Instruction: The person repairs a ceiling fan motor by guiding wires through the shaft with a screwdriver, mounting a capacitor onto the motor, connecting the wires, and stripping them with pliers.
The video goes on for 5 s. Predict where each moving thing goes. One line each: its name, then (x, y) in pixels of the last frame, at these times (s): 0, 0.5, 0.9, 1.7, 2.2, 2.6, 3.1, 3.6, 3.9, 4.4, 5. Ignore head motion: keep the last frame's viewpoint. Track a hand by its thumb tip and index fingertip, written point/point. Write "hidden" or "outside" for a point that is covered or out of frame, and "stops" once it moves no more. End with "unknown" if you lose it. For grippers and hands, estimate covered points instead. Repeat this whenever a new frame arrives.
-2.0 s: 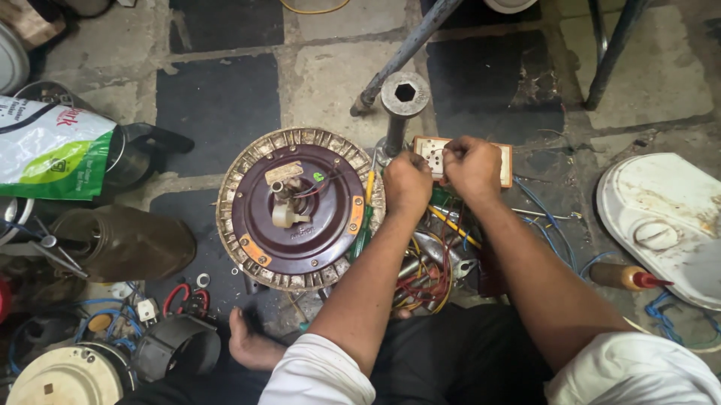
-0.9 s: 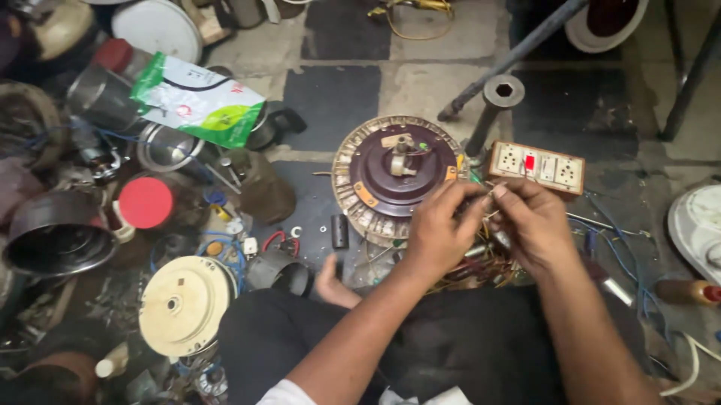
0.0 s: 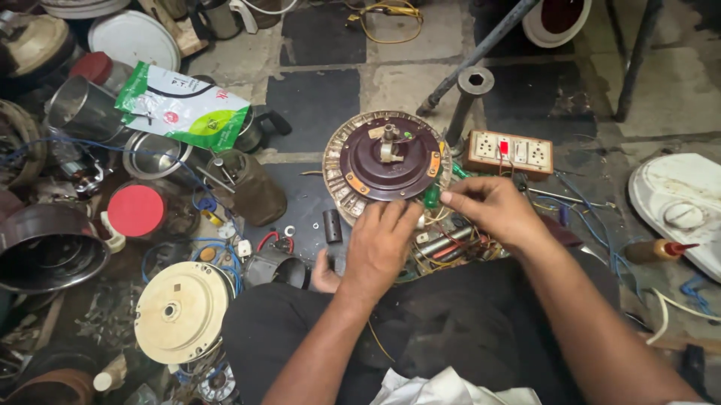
silver cylindrical capacitor with leads: (412, 209) (414, 200) (389, 156) (389, 159) (386, 159) (376, 161) (372, 161) (365, 154) (361, 145) (357, 136) (357, 136)
left hand: (412, 234)/(419, 203) (408, 214)/(409, 190) (371, 158)/(363, 146) (376, 168)/(365, 152) (378, 168)/(369, 158) (372, 168)/(363, 154) (367, 166)/(361, 151) (362, 161)/(360, 142) (369, 150)/(361, 133) (379, 178)/(382, 158) (364, 161)/(362, 154)
right hand: (446, 198)/(445, 200) (421, 221)/(420, 183) (399, 171)/(406, 149) (400, 179)/(407, 157) (396, 179)/(394, 152) (397, 180)/(392, 156) (374, 181)/(390, 160) (369, 174)/(384, 160) (374, 175)/(382, 157) (434, 160)/(433, 155) (393, 169)/(398, 163)

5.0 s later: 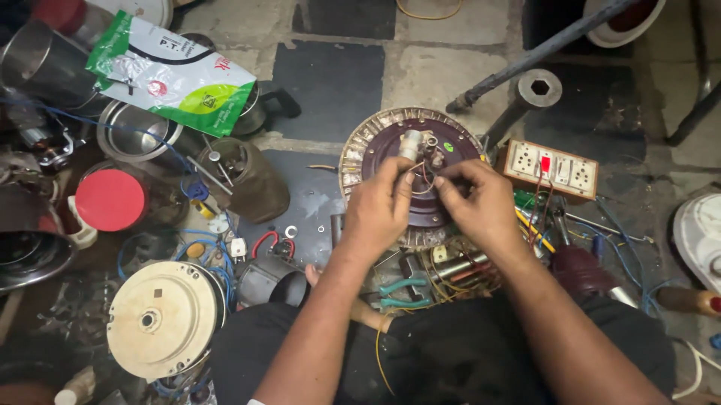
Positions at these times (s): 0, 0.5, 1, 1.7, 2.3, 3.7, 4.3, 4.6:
teal-handled pliers: (399, 294) (399, 294) (399, 294) (399, 294) (399, 294) (411, 293) (455, 194) (462, 188)
left hand: (412, 175)/(409, 164) (411, 171)/(407, 161) (418, 167)/(418, 157) (424, 170)/(432, 159) (426, 165)/(428, 156) (421, 165)/(425, 140) (431, 166)/(431, 158) (434, 171)/(433, 162)
right hand: (439, 183)/(445, 176) (442, 195)/(453, 183) (456, 167)/(459, 159) (447, 167)/(449, 154) (450, 164)/(454, 156) (411, 306)/(415, 294) (466, 239)/(443, 202) (461, 233)/(449, 208)

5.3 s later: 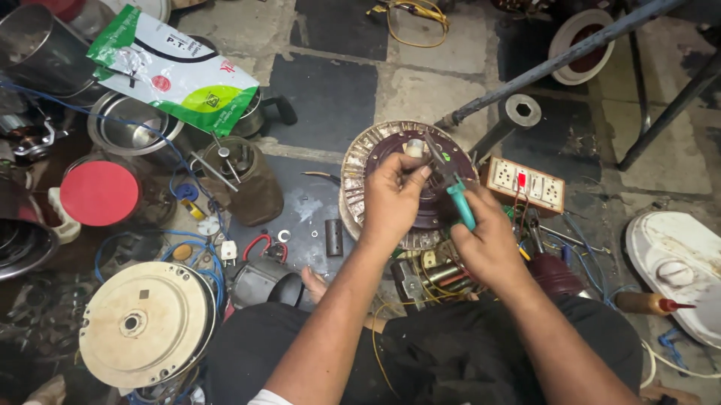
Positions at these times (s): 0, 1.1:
teal-handled pliers: (453, 188) (480, 163)
left hand: (428, 168)/(425, 163) (423, 180)/(427, 187)
right hand: (461, 226)/(455, 190) (492, 199)/(467, 175)

